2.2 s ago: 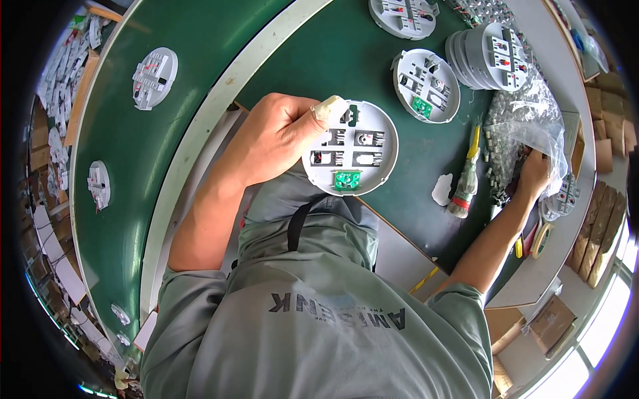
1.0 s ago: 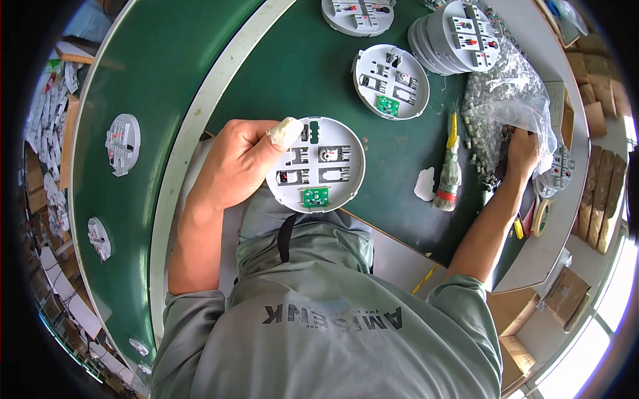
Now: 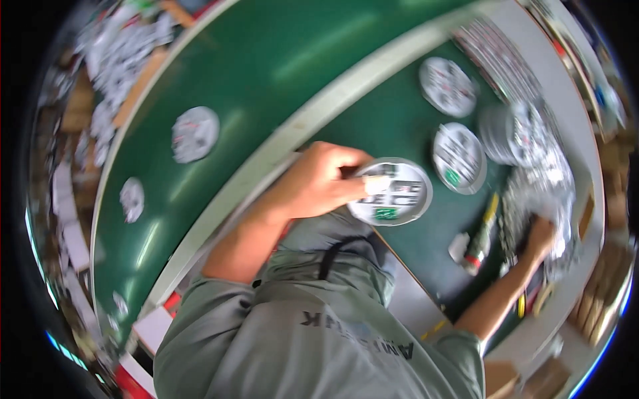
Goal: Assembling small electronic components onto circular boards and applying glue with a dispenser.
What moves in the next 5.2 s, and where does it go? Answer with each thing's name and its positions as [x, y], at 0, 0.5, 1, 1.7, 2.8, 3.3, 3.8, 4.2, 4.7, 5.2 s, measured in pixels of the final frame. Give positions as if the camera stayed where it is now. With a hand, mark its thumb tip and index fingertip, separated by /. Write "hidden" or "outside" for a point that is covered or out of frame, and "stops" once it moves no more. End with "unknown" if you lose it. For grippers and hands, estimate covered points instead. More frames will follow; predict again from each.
round gray plastic board: [389, 192] [212, 116] stops
round gray plastic board: [195, 135] [195, 135] [192, 141] [292, 27] outside stops
round gray plastic board: hidden outside outside outside [360, 13] [416, 148] [416, 166] [407, 163] [404, 170] [410, 171]
left hand: [371, 180]/[368, 172] [229, 109]/[206, 87] [176, 161]/[168, 149] [255, 35]/[257, 21] [329, 7]/[335, 2] [386, 144]/[378, 132] [403, 196]/[406, 145] [398, 197]/[403, 131] [394, 204]/[397, 140] [403, 211]/[404, 142]
right hand: [545, 209]/[542, 222] [548, 197]/[550, 200] [546, 192]/[549, 195] [537, 204]/[538, 198] [538, 183]/[543, 184] [552, 186]/[558, 186] [534, 244]/[539, 239] [426, 188]/[434, 180] [408, 190]/[417, 178] [536, 77]/[532, 71]

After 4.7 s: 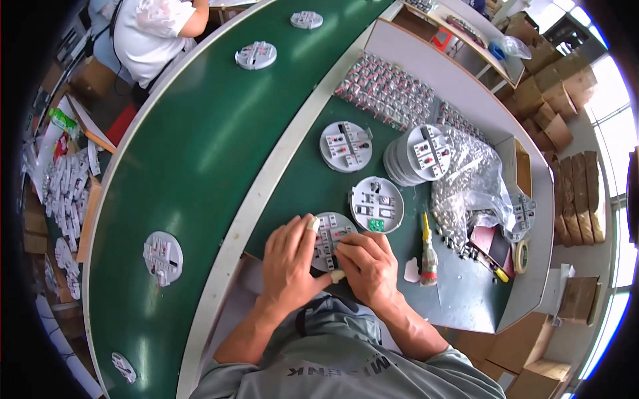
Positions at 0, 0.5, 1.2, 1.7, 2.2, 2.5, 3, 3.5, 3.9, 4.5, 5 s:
taped yellow-tipped tool: [428, 254] [428, 254] [428, 254] [428, 254] [428, 254] [428, 254] [428, 254] [428, 254] [428, 254] [385, 260] [380, 254]
small wired component: hidden hidden [416, 84] [429, 82] [374, 252] [368, 261] [309, 251] [308, 250] [318, 249] [321, 247] [325, 247]
left hand: [337, 271]/[312, 221] [346, 273]/[319, 219] [346, 273]/[316, 220] [348, 276]/[319, 221] [336, 265]/[316, 203] [323, 270]/[312, 208] [318, 263]/[315, 209] [318, 262]/[317, 207] [322, 267]/[316, 209] [324, 265]/[314, 208] [326, 260]/[317, 210]
right hand: [341, 256]/[342, 244] [417, 86]/[412, 81] [410, 91]/[409, 80] [426, 83]/[427, 80] [382, 257]/[383, 245] [365, 268]/[368, 254] [325, 263]/[319, 255] [323, 262]/[317, 254] [412, 253]/[425, 233] [348, 266]/[367, 241] [337, 258]/[354, 236]

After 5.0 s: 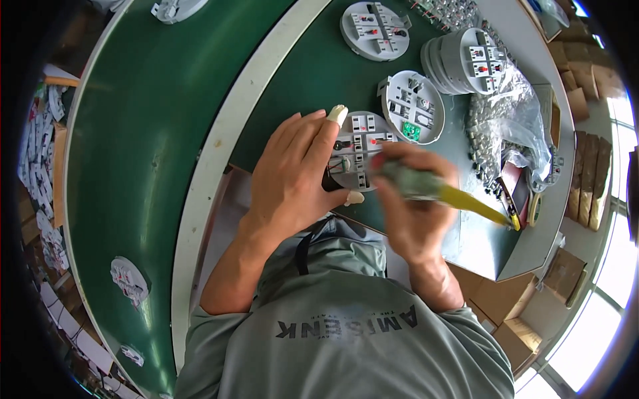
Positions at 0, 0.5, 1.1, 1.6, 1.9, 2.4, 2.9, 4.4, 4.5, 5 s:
round gray plastic board: [360, 150] [359, 145] [355, 149] [361, 148] [362, 150] [364, 153] [366, 151] [367, 174] stops
taped yellow-tipped tool: [429, 187] [402, 179] [410, 143] [465, 169] [450, 179] stops
left hand: [341, 181]/[339, 112] [337, 183]/[339, 110] [340, 180]/[339, 111] [342, 186]/[337, 111] [343, 186]/[336, 112] [342, 189]/[339, 115] [347, 204]/[347, 122] [343, 139]/[348, 127] [344, 139]/[348, 127] [338, 140]/[344, 124]
right hand: [364, 184]/[396, 156] [359, 163]/[385, 144] [372, 153]/[393, 129] [436, 181]/[455, 164] [393, 173]/[396, 156] [373, 169]/[378, 156] [514, 145]/[513, 137] [521, 125]/[520, 118] stops

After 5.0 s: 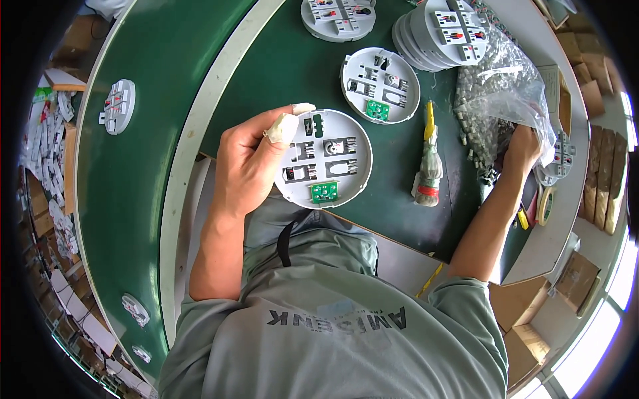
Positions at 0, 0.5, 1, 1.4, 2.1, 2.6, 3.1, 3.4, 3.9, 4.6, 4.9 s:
round gray plastic board: [118, 107] [118, 107] [118, 107] [118, 107] [118, 107] [118, 107] [118, 107] [118, 107] [107, 179] outside outside
round gray plastic board: [323, 159] [322, 162] [321, 159] [209, 23] [163, 14] stops
round gray plastic board: hidden hidden hidden outside outside outside outside [272, 75] [280, 107] stops
left hand: [290, 124]/[304, 109] [289, 126]/[303, 108] [294, 129]/[305, 111] [213, 49]/[189, 27] outside outside [149, 1]/outside [220, 81]/[217, 62] [129, 181]/[89, 184] outside outside
right hand: [523, 107]/[525, 101] [524, 107]/[525, 101] [521, 110]/[523, 100] [518, 116]/[521, 104] [520, 115]/[521, 106] [512, 123]/[514, 113] [506, 114]/[510, 102] [515, 109]/[514, 98] [508, 108]/[507, 99] [499, 124]/[505, 115] [500, 131]/[506, 121]

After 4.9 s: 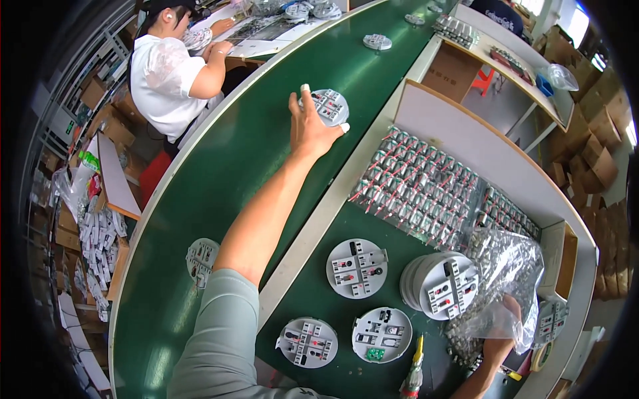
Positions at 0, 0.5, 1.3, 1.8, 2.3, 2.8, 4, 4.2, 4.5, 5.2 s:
round gray plastic board: [327, 107] [334, 87] hidden hidden hidden hidden hidden hidden hidden hidden
round gray plastic board: [309, 342] [309, 342] [309, 342] [307, 344] [326, 347] stops
round gray plastic board: [332, 115] [341, 92] hidden hidden hidden hidden hidden hidden hidden hidden
small wired component: hidden hidden hidden hidden hidden hidden [411, 307] [348, 361] [308, 360] [310, 352]
left hand: [341, 122]/[300, 88] [341, 102]/[310, 64] [249, 130]/[260, 111] [311, 352]/[279, 315] [330, 359]/[310, 321] [331, 365]/[313, 326] [337, 370]/[313, 325] [326, 366]/[307, 321] [325, 358]/[306, 325] [325, 360]/[312, 325]
right hand: [499, 311]/[507, 299] [502, 315]/[507, 307] [509, 295]/[513, 284] [510, 299]/[512, 290] [336, 360]/[334, 355] [336, 364]/[332, 356] [409, 309]/[412, 291] [347, 366]/[344, 356] [320, 363]/[313, 354] [323, 360]/[318, 358]

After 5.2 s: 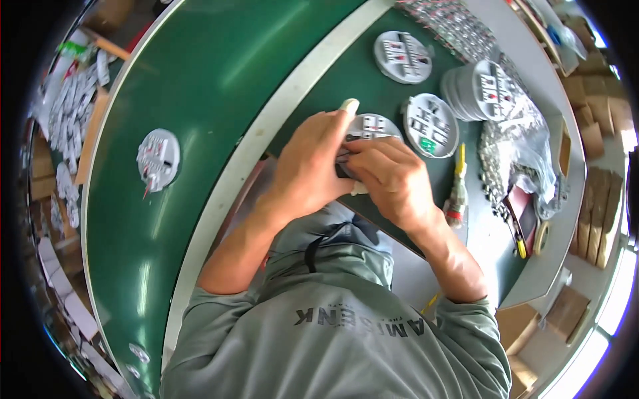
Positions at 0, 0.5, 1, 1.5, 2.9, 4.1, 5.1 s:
round gray plastic board: [371, 143] [380, 152] [387, 148] [371, 144] [380, 146] [378, 146] [377, 152]
taped yellow-tipped tool: [457, 192] [457, 192] [480, 203] [408, 157] [479, 175] [460, 174] [460, 174]
small wired component: [343, 158] [364, 162] [359, 159] [353, 155] hidden hidden hidden
left hand: [354, 182]/[356, 109] [371, 173]/[377, 130] [368, 164]/[375, 136] [349, 170]/[360, 107] [358, 178]/[367, 115] [359, 182]/[362, 116] [351, 126]/[359, 120]
right hand: [358, 171]/[356, 163] [482, 186]/[500, 172] [477, 206]/[483, 194] [368, 169]/[391, 136] [442, 182]/[464, 167] [394, 165]/[399, 154] [514, 142]/[514, 134]

